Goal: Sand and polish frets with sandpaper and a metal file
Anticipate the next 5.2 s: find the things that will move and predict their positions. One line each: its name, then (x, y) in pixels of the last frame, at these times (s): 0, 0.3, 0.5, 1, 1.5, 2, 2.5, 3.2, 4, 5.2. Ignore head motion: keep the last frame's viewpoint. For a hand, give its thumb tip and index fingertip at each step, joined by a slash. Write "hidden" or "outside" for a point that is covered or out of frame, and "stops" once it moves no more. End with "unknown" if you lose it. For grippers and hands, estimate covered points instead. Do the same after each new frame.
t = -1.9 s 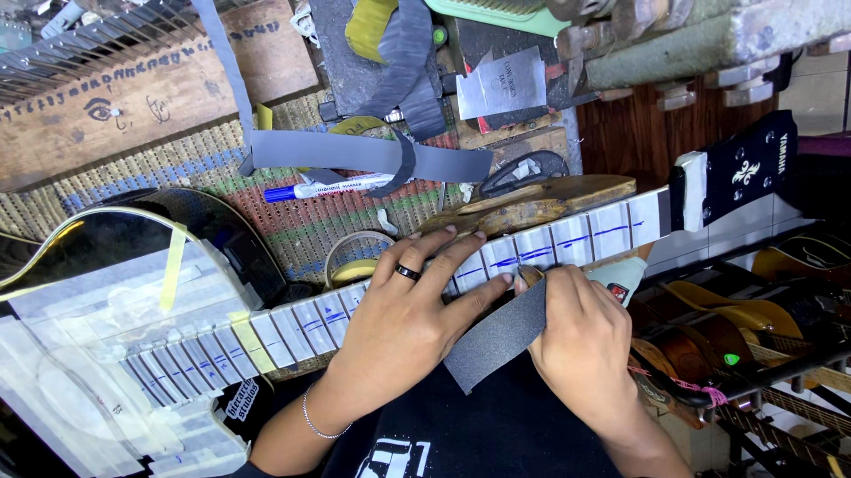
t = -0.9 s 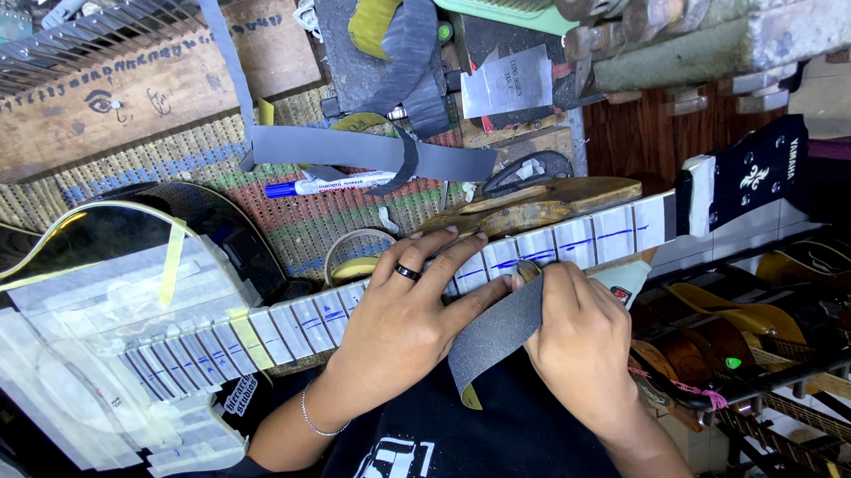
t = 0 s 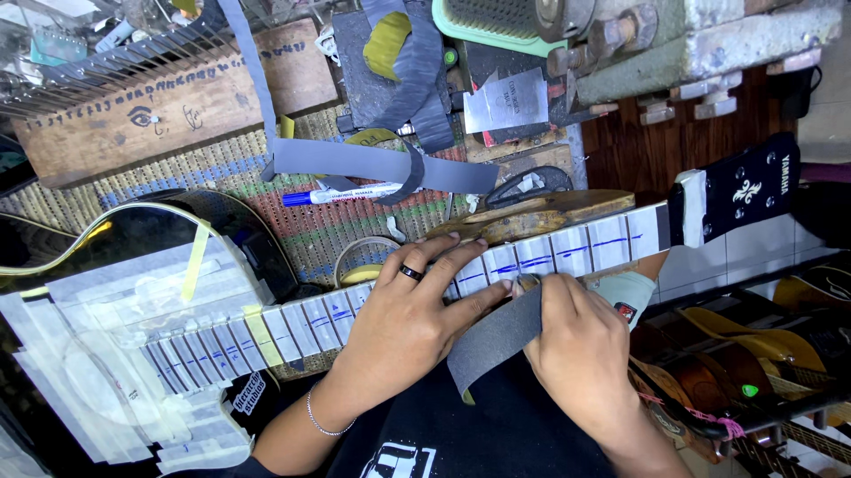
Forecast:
left hand: (481, 301)/(505, 281) (477, 298)/(515, 275) (484, 299)/(509, 279) (489, 300)/(500, 274) (482, 299)/(504, 277) (479, 300)/(507, 277) (478, 299)/(505, 277) (488, 303)/(507, 281) (471, 303)/(510, 280) (497, 313)/(508, 290)
right hand: (567, 325)/(550, 307) (564, 316)/(549, 302) (563, 326)/(547, 307) (566, 324)/(550, 307) (568, 329)/(551, 304) (565, 326)/(551, 306) (565, 322)/(548, 299) (566, 330)/(548, 303) (563, 326)/(549, 292) (560, 341)/(547, 308)

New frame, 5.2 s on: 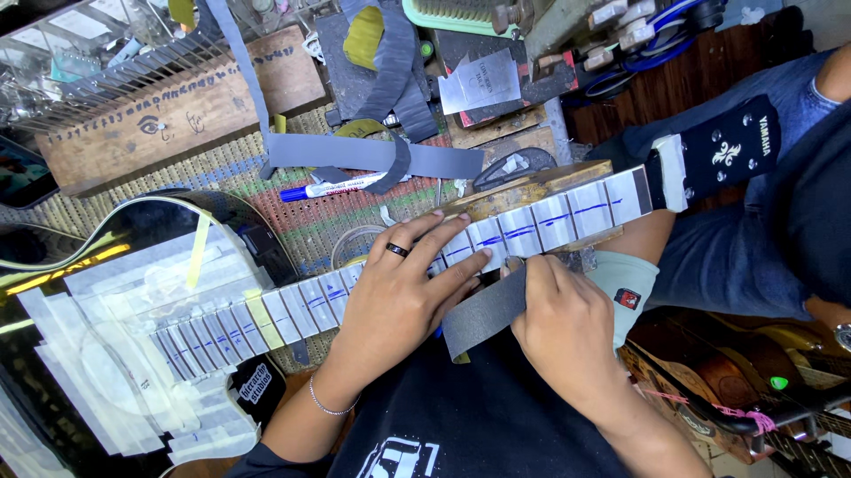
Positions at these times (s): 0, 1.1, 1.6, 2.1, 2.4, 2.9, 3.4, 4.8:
grey sandpaper strip wrapped on a small fret file: (485, 311) (484, 307) (484, 307) (484, 303) (485, 307) (484, 300) (565, 367) (514, 403)
left hand: (476, 276)/(484, 252) (476, 278)/(485, 255) (476, 277)/(485, 257) (468, 276)/(485, 255) (478, 276)/(485, 256) (467, 275)/(486, 256) (479, 287)/(478, 247) (482, 356)/(464, 331)
right hand: (547, 309)/(531, 276) (543, 307)/(537, 288) (545, 310)/(539, 289) (542, 306)/(538, 286) (545, 307)/(538, 289) (542, 300)/(536, 278) (601, 315)/(596, 325) (491, 354)/(502, 344)

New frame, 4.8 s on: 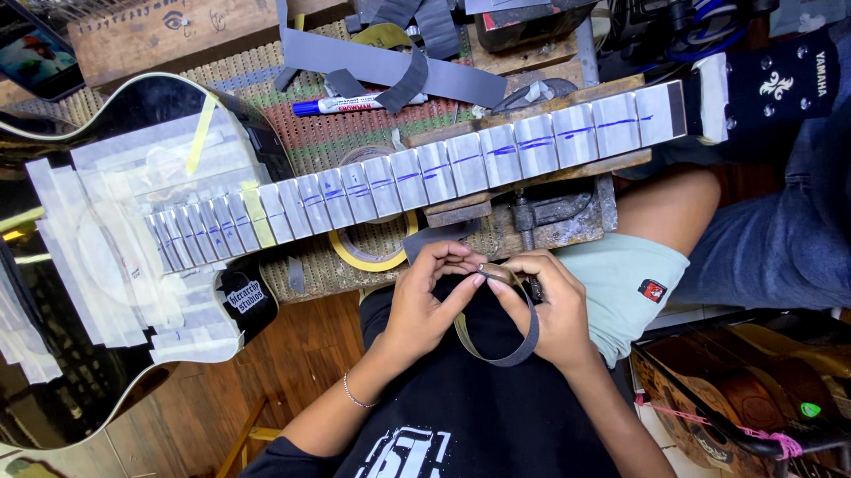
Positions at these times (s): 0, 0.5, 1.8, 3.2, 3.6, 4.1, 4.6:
grey sandpaper strip wrapped on a small fret file: (512, 325) (495, 272) (487, 244) stops
flat metal fret rocker: (433, 239) (434, 241) (417, 257) (524, 159) (523, 158) (524, 159) (525, 168)
left hand: (483, 279)/(466, 253) (431, 252)/(426, 231) (384, 281)/(381, 275) (462, 178)/(477, 182) (460, 175)/(473, 185) (460, 179)/(478, 182) (458, 182)/(476, 188)
right hand: (492, 280)/(506, 272) (529, 228)/(520, 222) (520, 260)/(498, 236) (569, 144)/(574, 145) (569, 143)/(575, 147) (570, 145)/(576, 145) (570, 150)/(579, 154)

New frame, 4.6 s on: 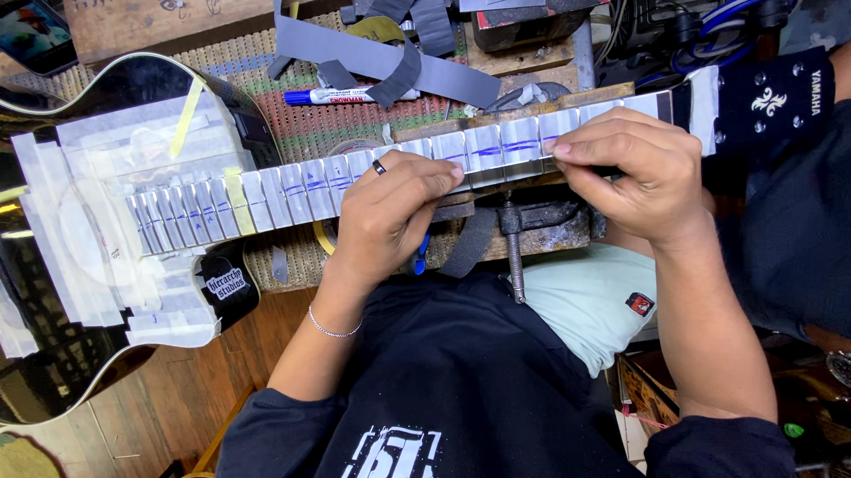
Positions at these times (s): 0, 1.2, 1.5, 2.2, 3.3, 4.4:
flat metal fret rocker: (505, 167) (549, 157) (548, 146) (526, 151) (502, 156) (504, 169)
left hand: (437, 178)/(454, 185) (480, 172)/(492, 177) (481, 163)/(493, 165) (460, 166)/(470, 174) (438, 173)/(449, 178) (443, 184)/(452, 192)
right hand: (553, 153)/(561, 156) (589, 142)/(599, 144) (591, 133)/(601, 139) (572, 139)/(580, 142) (547, 147)/(556, 151) (550, 157)/(560, 161)

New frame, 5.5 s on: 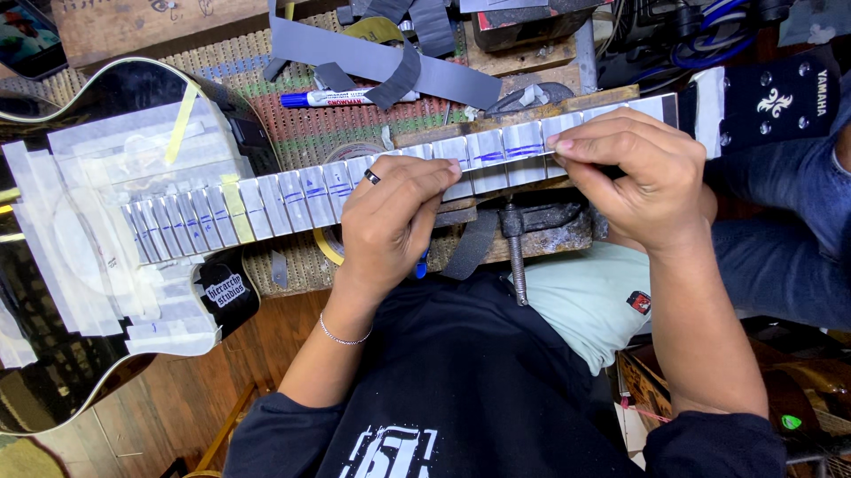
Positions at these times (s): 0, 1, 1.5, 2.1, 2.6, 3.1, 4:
grey sandpaper strip wrapped on a small fret file: (472, 244) (459, 258) (456, 259) (478, 278) (603, 269) (529, 373) (523, 381)
flat metal fret rocker: (505, 161) (362, 259) (355, 257) stops
left hand: (440, 177)/(455, 178) (319, 285)/(326, 296) (319, 278)/(323, 287) (357, 282)/(344, 270) (460, 320)/(453, 287) (462, 322)/(458, 307) (449, 336)/(454, 320)
right hand: (553, 148)/(564, 152) (486, 256)/(471, 225) (477, 249)/(475, 222) (501, 254)/(482, 227) (511, 287)/(507, 251) (467, 325)/(479, 303) (471, 334)/(474, 325)

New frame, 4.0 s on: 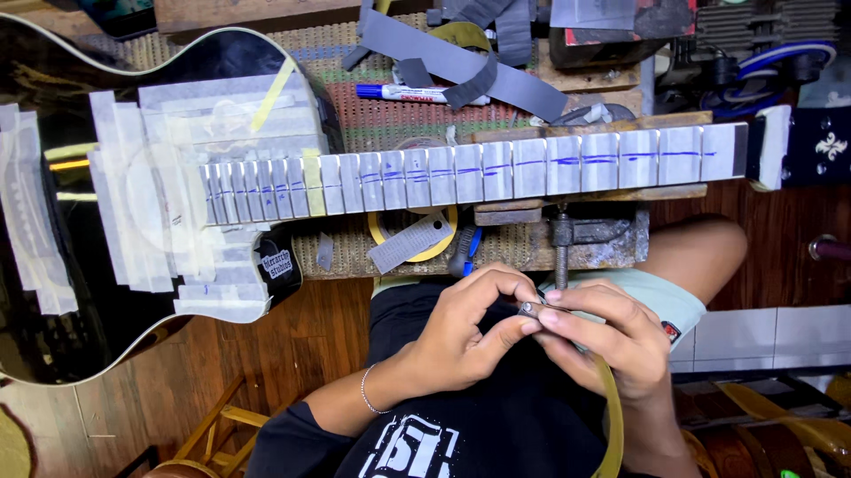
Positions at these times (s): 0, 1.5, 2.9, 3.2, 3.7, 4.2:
grey sandpaper strip wrapped on a small fret file: (601, 372) (571, 307) (552, 277) (541, 240) (531, 235) (516, 223)
left hand: (532, 319)/(533, 307) (523, 254)/(524, 237) (537, 170)/(543, 121) (557, 189)/(565, 146) (552, 162)/(570, 143) (565, 154)/(571, 143)
right hand: (537, 326)/(549, 315) (538, 268)/(545, 252) (596, 207)/(617, 229) (616, 188)/(612, 207) (595, 198)/(613, 219) (605, 215)/(606, 215)

